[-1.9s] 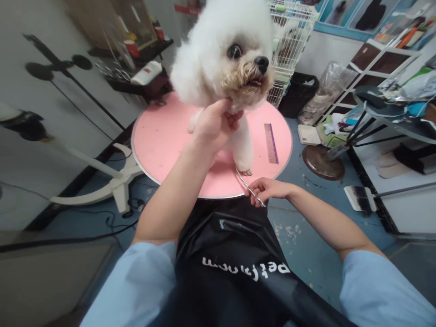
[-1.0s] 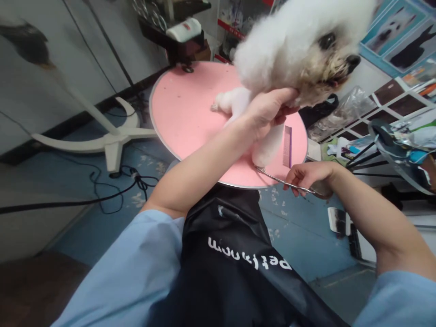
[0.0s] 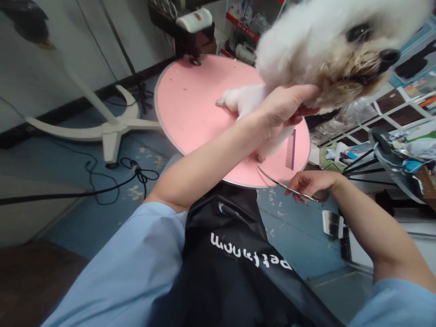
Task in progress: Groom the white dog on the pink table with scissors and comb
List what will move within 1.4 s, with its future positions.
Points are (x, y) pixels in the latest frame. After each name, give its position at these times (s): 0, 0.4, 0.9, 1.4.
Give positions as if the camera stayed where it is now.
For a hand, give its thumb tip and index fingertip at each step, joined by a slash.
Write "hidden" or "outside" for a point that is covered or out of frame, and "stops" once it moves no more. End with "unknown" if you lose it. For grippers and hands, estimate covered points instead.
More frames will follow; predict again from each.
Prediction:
curved steel grooming scissors: (286, 187) (270, 175) (258, 173) (254, 167)
fluffy white dog: (307, 73) (303, 69) (296, 68) (300, 64)
left hand: (317, 91)/(312, 95) (317, 87)/(313, 91) (317, 87)/(317, 89) (319, 84)/(318, 83)
right hand: (302, 203)/(287, 199) (277, 190)/(265, 185) (260, 188)/(253, 181) (251, 180)/(249, 172)

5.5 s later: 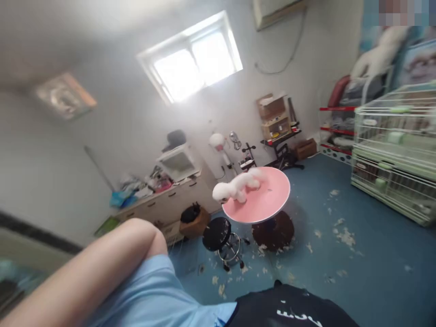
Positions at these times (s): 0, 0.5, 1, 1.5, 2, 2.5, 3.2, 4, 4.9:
black electric clipper: hidden hidden (291, 251) (259, 214) (237, 207) (229, 198) (231, 199) (233, 200) (233, 206)
fluffy white dog: (237, 186) (237, 186) (231, 180) (229, 174) (226, 169) (227, 170) (231, 176) (231, 176) (236, 182)

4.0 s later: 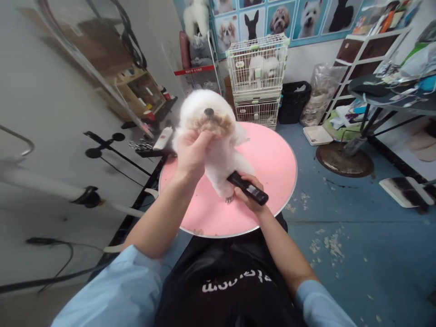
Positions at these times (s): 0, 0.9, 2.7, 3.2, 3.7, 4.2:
black electric clipper: (248, 188) (265, 192) (220, 186) (244, 199) (261, 197) (247, 188)
fluffy white dog: (213, 136) (222, 147) hidden (245, 139) (242, 136) (236, 131)
left hand: (212, 134)/(212, 138) (228, 200)/(225, 202) unknown
right hand: (236, 192)/(243, 181) (253, 193)/(259, 185) (221, 191)/(216, 186) (241, 197)/(233, 196) (251, 193)/(245, 193) (244, 191)/(239, 190)

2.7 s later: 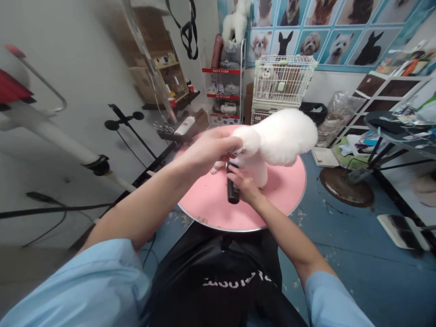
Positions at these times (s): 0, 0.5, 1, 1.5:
black electric clipper: (233, 181) (252, 198) (269, 199) (257, 189)
right hand: (232, 186)/(229, 179) (249, 195)/(242, 192) (260, 194)/(255, 193) (253, 191)/(248, 189)

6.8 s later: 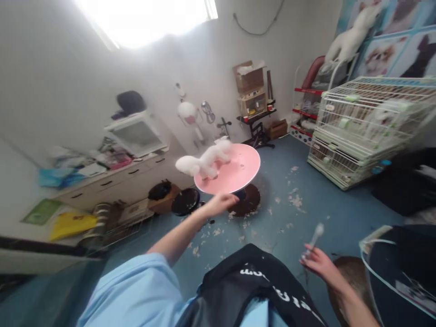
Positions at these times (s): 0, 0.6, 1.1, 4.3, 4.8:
curved steel grooming scissors: (313, 243) (351, 256) (410, 319) hidden (245, 208)
purple metal comb: outside outside outside hidden (242, 206)
right hand: (306, 256)/(302, 249) (360, 282)/(364, 270) outside unknown

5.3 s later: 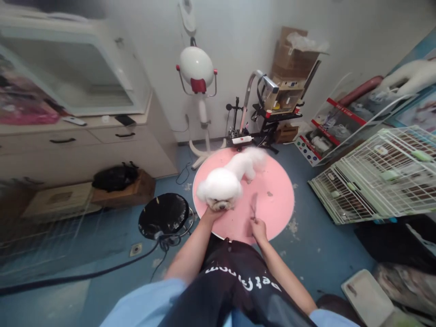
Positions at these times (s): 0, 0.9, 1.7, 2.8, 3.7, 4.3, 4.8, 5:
curved steel grooming scissors: (266, 277) (212, 244) (222, 246) (260, 240) (255, 200) (253, 202) stops
purple metal comb: (254, 209) (230, 216) (237, 213) (251, 223) stops
left hand: (219, 193)/(224, 193) (220, 191)/(222, 190) (234, 191)/(236, 190) (230, 190)/(235, 189) (233, 194)/(235, 191) stops
right hand: (248, 214)/(245, 219) (226, 233)/(228, 220) (228, 232)/(228, 220) (252, 233)/(249, 249) (268, 216)/(261, 215) (269, 215)/(262, 214) (267, 221)/(258, 219) (268, 218)/(259, 217)

